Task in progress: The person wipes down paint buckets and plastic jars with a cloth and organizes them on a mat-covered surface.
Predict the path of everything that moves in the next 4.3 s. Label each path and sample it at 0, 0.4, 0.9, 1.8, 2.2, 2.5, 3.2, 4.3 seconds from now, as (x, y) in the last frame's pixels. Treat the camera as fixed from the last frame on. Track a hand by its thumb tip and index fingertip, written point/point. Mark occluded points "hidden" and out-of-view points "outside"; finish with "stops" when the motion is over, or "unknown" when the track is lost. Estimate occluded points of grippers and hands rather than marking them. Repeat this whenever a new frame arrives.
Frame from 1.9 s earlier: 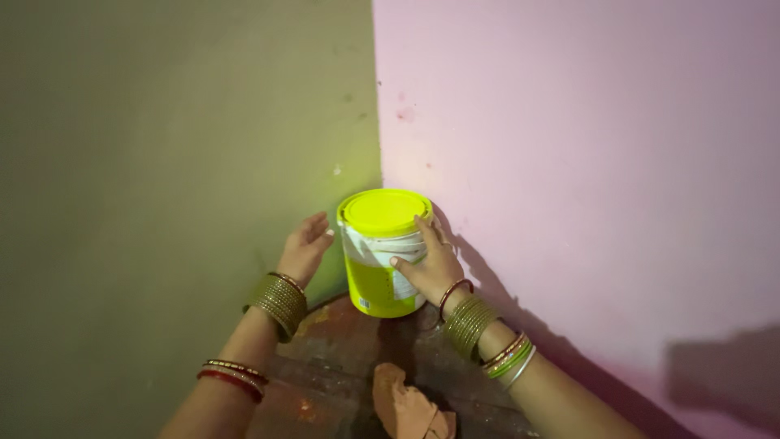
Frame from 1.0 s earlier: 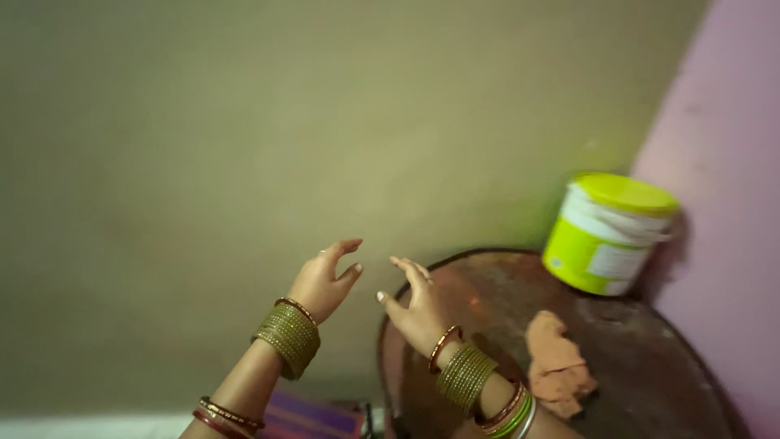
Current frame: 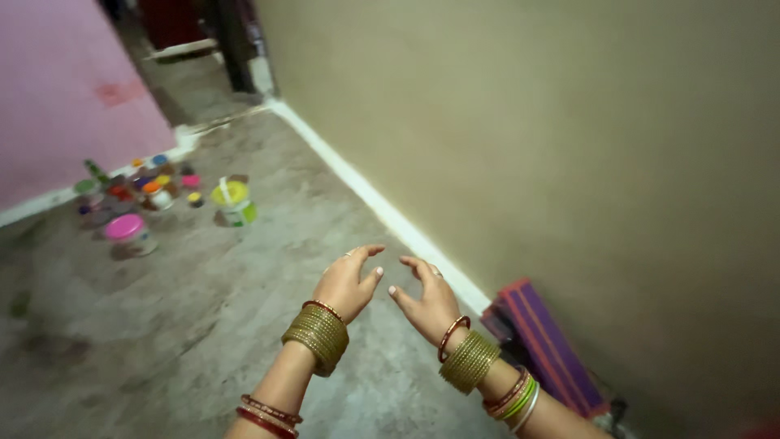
yellow-green and white paint bucket with worn lid: (234, 204) (234, 204) (234, 204) (234, 204) (234, 204) (234, 204) (234, 204) (216, 234)
left hand: (379, 270)/(379, 248) (257, 277)/(257, 257) (216, 256)/(215, 241) (145, 223)/(148, 211) (115, 200)/(120, 192) (115, 196)/(121, 190) (172, 217)/(178, 216) (209, 252)/(215, 247)
right hand: (391, 291)/(403, 259) (270, 293)/(284, 262) (231, 266)/(242, 241) (158, 229)/(173, 212) (129, 203)/(146, 190) (134, 198)/(151, 188) (181, 213)/(198, 207) (208, 243)/(216, 244)

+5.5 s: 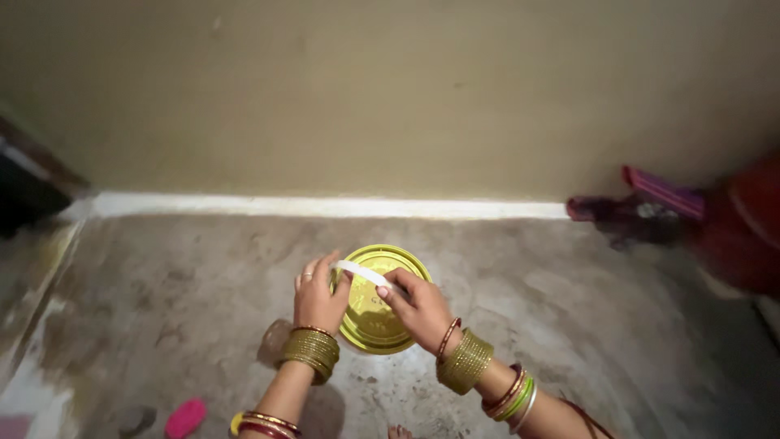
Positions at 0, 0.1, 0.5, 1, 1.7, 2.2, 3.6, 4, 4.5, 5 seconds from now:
yellow-green and white paint bucket with worn lid: (380, 300) (405, 296) (546, 305) (757, 321) outside outside outside outside outside outside
left hand: (347, 274)/(336, 253) (371, 262)/(367, 245) (522, 239)/(509, 231) (758, 227)/(721, 233) outside outside outside outside outside outside
right hand: (379, 290)/(383, 287) (414, 281)/(414, 279) (592, 269)/(583, 269) outside outside outside outside outside outside outside

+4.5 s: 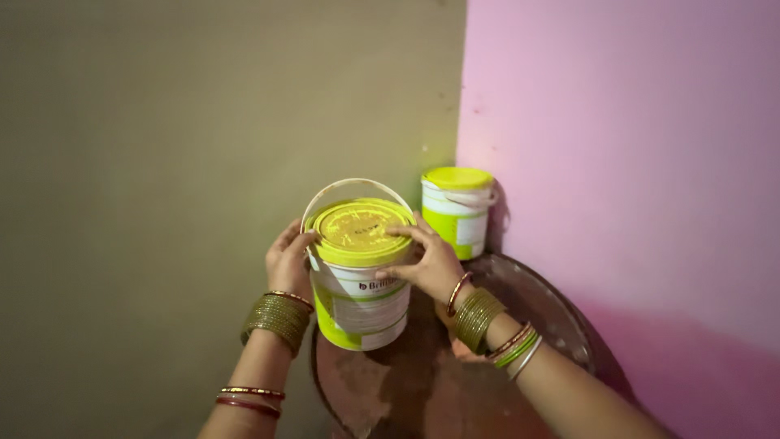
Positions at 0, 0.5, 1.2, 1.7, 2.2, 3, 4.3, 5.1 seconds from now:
yellow-green and white paint bucket with worn lid: (361, 272) (353, 258) (356, 256) (354, 248) (354, 248) (346, 256) (349, 262) (316, 287)
peach cloth: (463, 348) (463, 348) (463, 348) (463, 348) (464, 293) (383, 222) (371, 246) (361, 268)
left hand: (311, 232)/(304, 219) (313, 241)/(296, 225) (316, 239)/(302, 235) (411, 281)/(390, 287) (445, 302)/(440, 297) (329, 208)/(318, 193) (299, 226)/(307, 215) (267, 260)/(268, 248)
right hand: (380, 280)/(388, 232) (376, 272)/(377, 229) (379, 274)/(382, 231) (446, 291)/(434, 257) (471, 324)/(465, 298) (377, 232)/(370, 211) (386, 251)/(368, 246) (357, 266)/(351, 247)

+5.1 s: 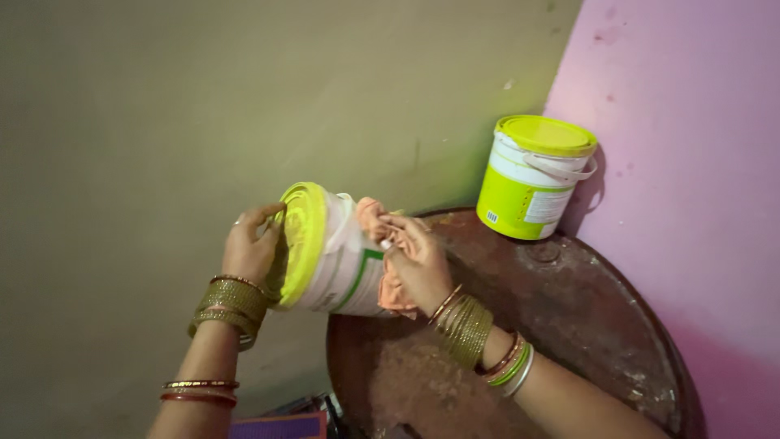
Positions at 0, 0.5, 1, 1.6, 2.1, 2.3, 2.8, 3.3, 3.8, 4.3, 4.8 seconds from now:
yellow-green and white paint bucket with worn lid: (335, 252) (325, 268) (340, 263) (354, 258) (341, 253) (346, 248) (341, 263) (354, 269) (351, 272) (344, 268) (364, 285)
peach cloth: (386, 259) (346, 243) (352, 229) (400, 244) (398, 259) (408, 245) (372, 253) (378, 234) (409, 269) (386, 265) (455, 246)
left hand: (275, 220)/(279, 204) (302, 213)/(291, 187) (327, 200)/(303, 184) (332, 210)/(309, 192) (322, 209)/(307, 197) (324, 216)/(309, 200) (337, 198)/(326, 178) (339, 203)/(328, 183) (344, 207)/(333, 184) (353, 196)/(342, 176) (406, 224)/(384, 204)
right hand: (384, 245)/(379, 220) (354, 231)/(353, 202) (360, 234)/(354, 206) (392, 213)/(385, 207) (402, 259)/(396, 238) (405, 224)/(401, 216) (363, 265)/(365, 223) (373, 203)/(365, 211) (414, 251)/(408, 239) (385, 261)/(383, 236) (465, 227)/(459, 211)

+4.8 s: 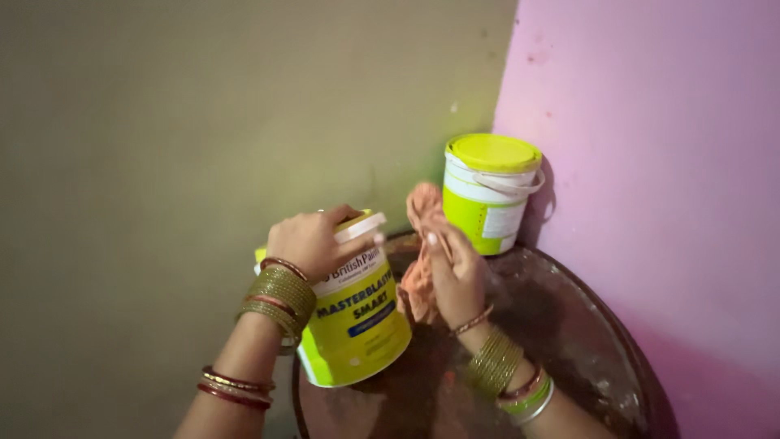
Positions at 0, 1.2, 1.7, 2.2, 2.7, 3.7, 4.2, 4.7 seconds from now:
yellow-green and white paint bucket with worn lid: (341, 302) (366, 287) (370, 290) (391, 265) (438, 147) (476, 110) (486, 97) (526, 45)
peach cloth: (422, 254) (451, 270) (473, 337) stops
left hand: (377, 239)/(354, 221) (341, 211)/(343, 193) (359, 204)/(351, 186) (369, 188)/(358, 173) (400, 32)/(381, 14) (433, 31)/(412, 9) (452, 71)/(427, 46) (479, 106)/(464, 92)
right hand: (432, 237)/(425, 223) (438, 249)/(429, 238) (432, 299)/(444, 253) (413, 279)/(445, 226) (481, 136)/(528, 71) (493, 104)/(554, 35) (517, 88)/(593, 12) (505, 144)/(523, 106)

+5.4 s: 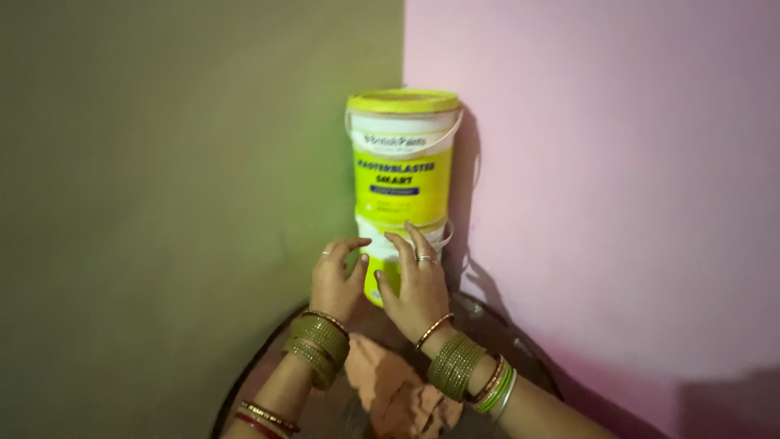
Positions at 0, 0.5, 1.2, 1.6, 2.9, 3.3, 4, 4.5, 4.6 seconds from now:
left hand: (365, 258)/(365, 241) (243, 394)/(247, 376) outside outside outside outside outside outside outside
right hand: (382, 274)/(393, 234) (269, 414)/(270, 372) outside outside outside outside outside outside outside

